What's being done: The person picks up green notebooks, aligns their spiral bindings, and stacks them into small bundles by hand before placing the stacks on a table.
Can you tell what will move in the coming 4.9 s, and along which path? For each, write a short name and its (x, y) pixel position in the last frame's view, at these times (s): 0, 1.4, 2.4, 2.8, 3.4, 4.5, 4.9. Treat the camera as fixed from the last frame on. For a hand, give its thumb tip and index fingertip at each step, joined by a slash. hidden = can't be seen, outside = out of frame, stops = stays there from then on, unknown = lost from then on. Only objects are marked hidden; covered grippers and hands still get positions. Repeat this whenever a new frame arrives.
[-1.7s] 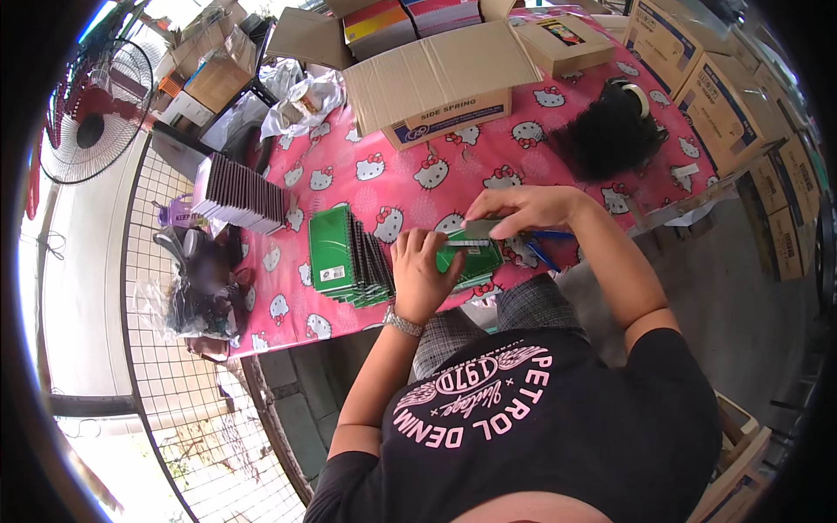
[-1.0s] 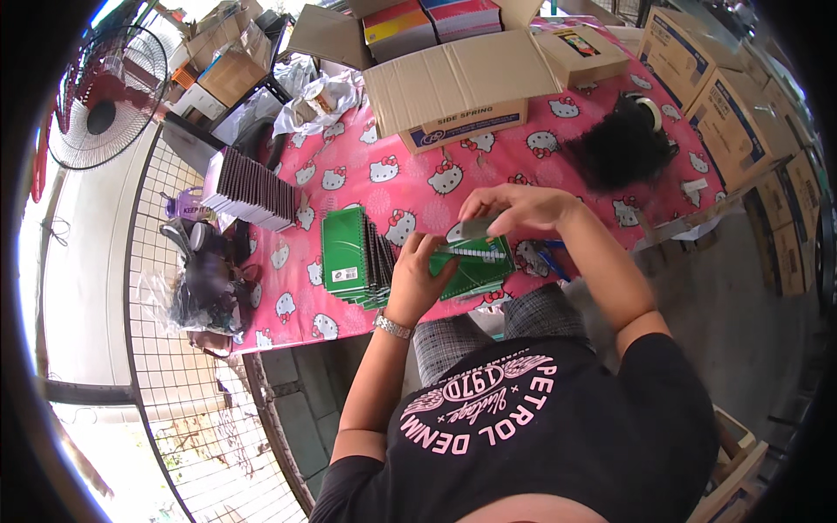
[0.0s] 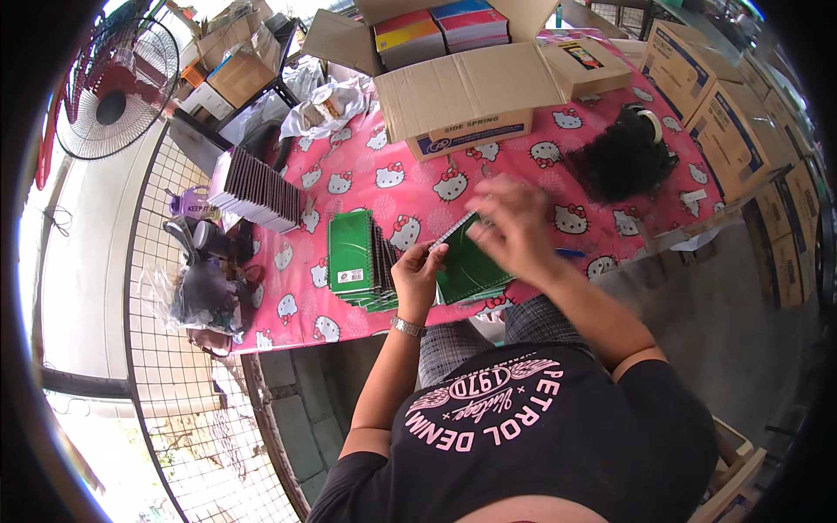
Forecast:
dark grey stone: hidden (541, 203) (541, 203) (541, 203) (541, 203) (516, 228) (508, 235)
green notebook: (464, 255) (346, 250) stops
black spiral coil: hidden (580, 168) (506, 234) (504, 236) (495, 249) hidden hidden
left hand: (440, 247)/(438, 240) (468, 287)/(465, 269) (498, 239)/(480, 234) (498, 242)/(480, 235) (494, 252)/(486, 234) (489, 265)/(476, 245) (482, 263)/(472, 244)
right hand: (476, 227)/(476, 206) (584, 186)/(585, 174) (511, 236)/(506, 226) (514, 242)/(509, 231) (514, 247)/(510, 234) (534, 234)/(499, 227) (530, 239)/(497, 233)

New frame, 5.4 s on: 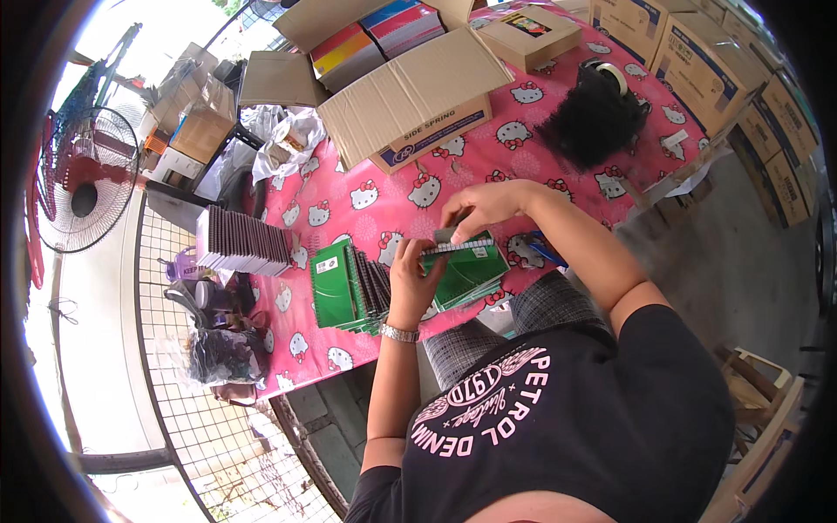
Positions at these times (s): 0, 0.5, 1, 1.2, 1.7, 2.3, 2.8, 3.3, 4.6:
dark grey stone: (447, 234) (473, 213) (503, 189) (503, 189) (503, 189) (503, 189) (503, 189) (503, 189) (490, 194)
green notebook: (460, 261) (459, 257) (457, 266) (450, 266) (358, 235) (324, 286) stops
green notebook: hidden hidden hidden hidden (463, 274) (466, 259) stops
black spiral coil: hidden hidden hidden hidden hidden (545, 131) (498, 232) (481, 241) hidden
left hand: (445, 258)/(432, 245) (418, 247)/(421, 251) (426, 251)/(424, 248) (428, 254)/(422, 243) (347, 254)/(337, 239) (482, 284)/(480, 268) (464, 270)/(472, 256) (461, 254)/(462, 242) (465, 255)/(457, 243)
right hand: (460, 249)/(448, 238) (459, 204)/(452, 170) (437, 244)/(434, 235) (431, 249)/(434, 242) (422, 225)/(414, 215) (547, 144)/(548, 138) (503, 238)/(492, 229) (497, 243)/(486, 236) (491, 203)/(491, 179)

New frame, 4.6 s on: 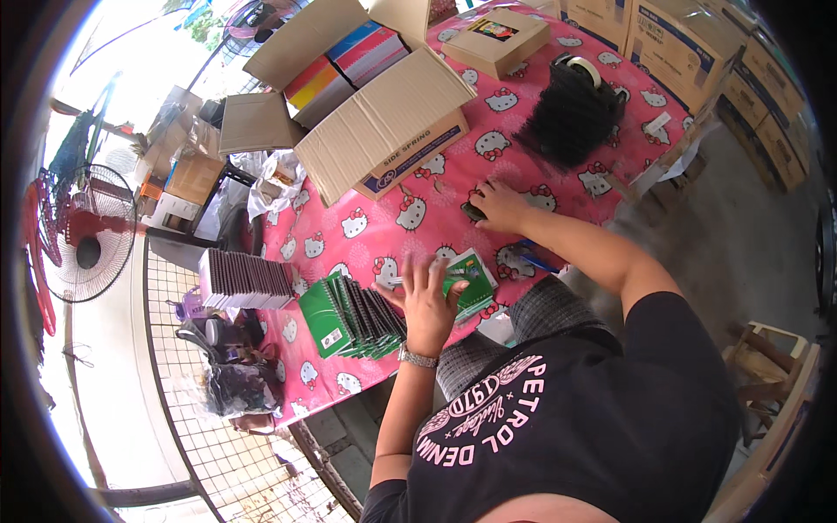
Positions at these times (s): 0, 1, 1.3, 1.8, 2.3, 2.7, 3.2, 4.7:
dark grey stone: (475, 209) (456, 258) (444, 250) (493, 209) stops
green notebook: (447, 280) (454, 288) (453, 287) (454, 279) (448, 288) (452, 288) (389, 252) (321, 318)
green notebook: hidden hidden hidden hidden hidden hidden (451, 295) (458, 276)
left hand: (452, 276)/(442, 266) (438, 287)/(425, 273) (439, 284)/(424, 269) (424, 277)/(417, 270) (418, 276)/(412, 271) (423, 277)/(416, 270) (388, 287)/(381, 276) (468, 256)/(444, 258)
right hand: (476, 218)/(474, 195) (464, 259)/(433, 254) (463, 261)/(430, 259) (463, 195)/(463, 162) (434, 269)/(426, 254) (432, 270)/(428, 256) (400, 283)/(399, 276) (481, 244)/(467, 238)

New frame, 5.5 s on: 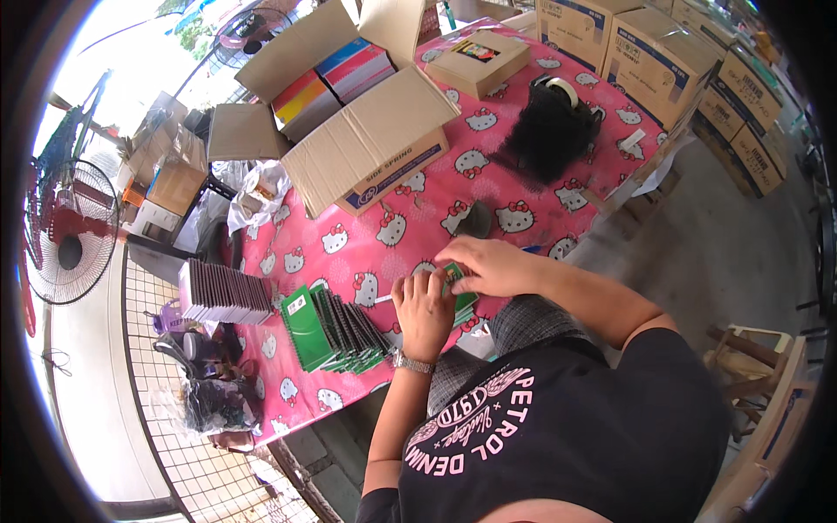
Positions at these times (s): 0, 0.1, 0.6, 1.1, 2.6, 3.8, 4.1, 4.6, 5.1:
dark grey stone: (475, 220) (475, 220) (443, 238) (445, 271) (470, 224) stops
green notebook: (445, 284) (445, 289) (427, 298) (440, 297) (425, 290) (429, 296) (395, 263) (259, 315) (312, 330)
left hand: (450, 285)/(440, 271) (451, 285)/(441, 271) (438, 296)/(424, 287) (451, 293)/(428, 281) (407, 280)/(399, 276) (406, 288)/(400, 283) (399, 286)/(389, 274) (276, 308)/(282, 298) (455, 314)/(451, 301)
right hand: (456, 281)/(446, 260) (453, 275)/(445, 258) (451, 250)/(439, 239) (457, 274)/(435, 261) (458, 213)/(458, 187) (410, 279)/(410, 269) (403, 287)/(407, 283) (468, 188)/(469, 179) (518, 171)/(516, 163)

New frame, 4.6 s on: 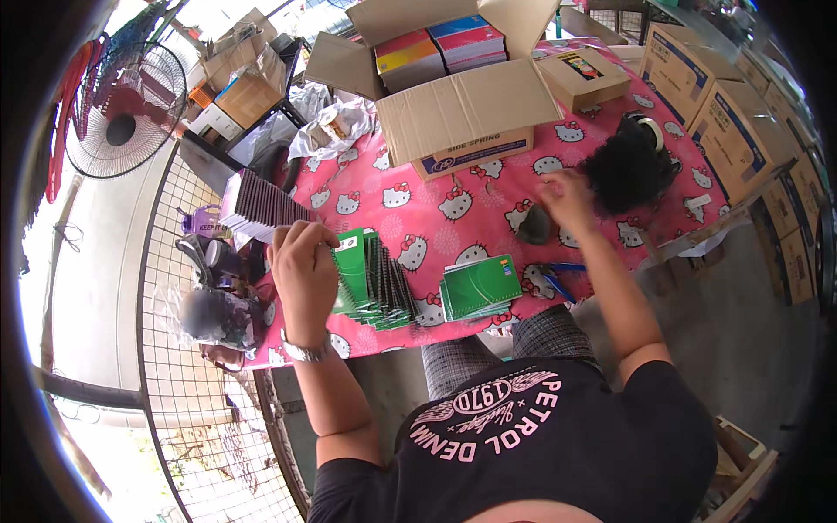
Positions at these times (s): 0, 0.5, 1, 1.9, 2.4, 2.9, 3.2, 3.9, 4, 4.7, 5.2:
dark grey stone: (534, 225) (534, 225) (534, 225) (534, 225) (534, 225) (534, 225) (534, 225) (534, 225) (534, 225) (512, 264) (502, 253)
green notebook: (320, 242) (370, 269) stops
black spiral coil: hidden (570, 178) (554, 211) (545, 249) (521, 298) (525, 271) (518, 271) (502, 271) (502, 271) hidden hidden
left hand: (326, 243)/(334, 235) (491, 305)/(491, 291) (484, 302)/(489, 297) (484, 302)/(492, 292) (483, 294)/(488, 282) (478, 282)/(486, 272) (489, 274)/(486, 265) (493, 278)/(492, 260) (495, 279)/(496, 261) (488, 286)/(475, 270) (467, 284)/(456, 268)
right hand: (539, 191)/(541, 182) (585, 191)/(586, 183) (564, 223)/(553, 202) (548, 262)/(534, 245) (520, 305)/(516, 287) (537, 259)/(523, 259) (508, 286)/(504, 261) (512, 278)/(505, 256) (510, 275)/(505, 249) (524, 273)/(494, 263) (511, 268)/(485, 262)

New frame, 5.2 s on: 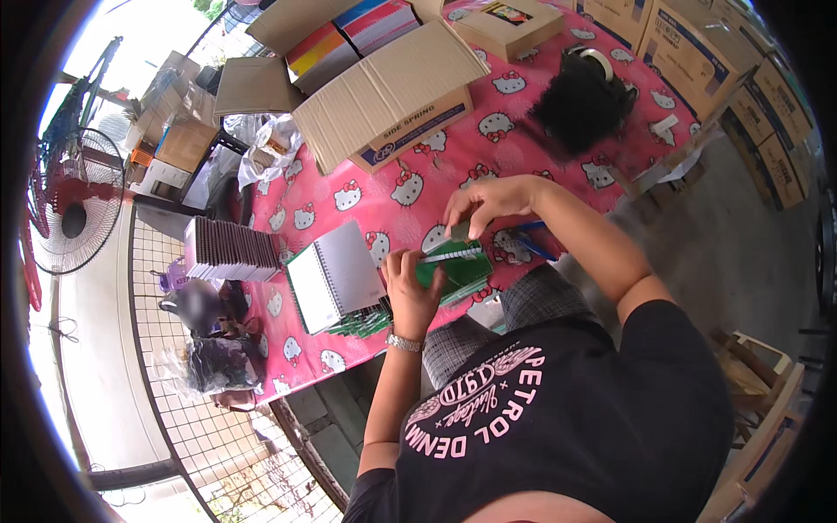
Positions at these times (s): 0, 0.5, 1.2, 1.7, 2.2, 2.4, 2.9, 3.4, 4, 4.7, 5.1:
dark grey stone: (462, 230) (454, 239) (511, 175) stops
green notebook: (331, 277) (331, 277) (331, 277) (331, 277) (324, 280) (310, 286) hidden hidden hidden hidden hidden
green notebook: (447, 265) (452, 262) (458, 249) (396, 219) (248, 303) (252, 283) (301, 287) stops
green notebook: hidden hidden hidden hidden (446, 268) (446, 268) (446, 268) (448, 266) (450, 265) (453, 261) (463, 260)
black spiral coil: hidden hidden hidden hidden hidden hidden (546, 137) (521, 131) (476, 236) (476, 244) (471, 241)
left hand: (439, 267)/(422, 253) (443, 262)/(429, 248) (429, 249)/(426, 243) (404, 253)/(397, 247) (246, 339)/(239, 337) (257, 326)/(251, 326) (374, 294)/(360, 286) (457, 294)/(462, 285) (437, 271)/(443, 248) (459, 256)/(450, 247) (467, 258)/(463, 245)
right hand: (477, 243)/(449, 242) (469, 244)/(445, 238) (492, 165)/(494, 145) (409, 254)/(414, 249) (353, 226)/(339, 238) (324, 292)/(318, 285) (554, 145)/(558, 139) (527, 144)/(520, 131) (485, 238)/(474, 227) (488, 248)/(482, 240) (483, 253)/(473, 236)

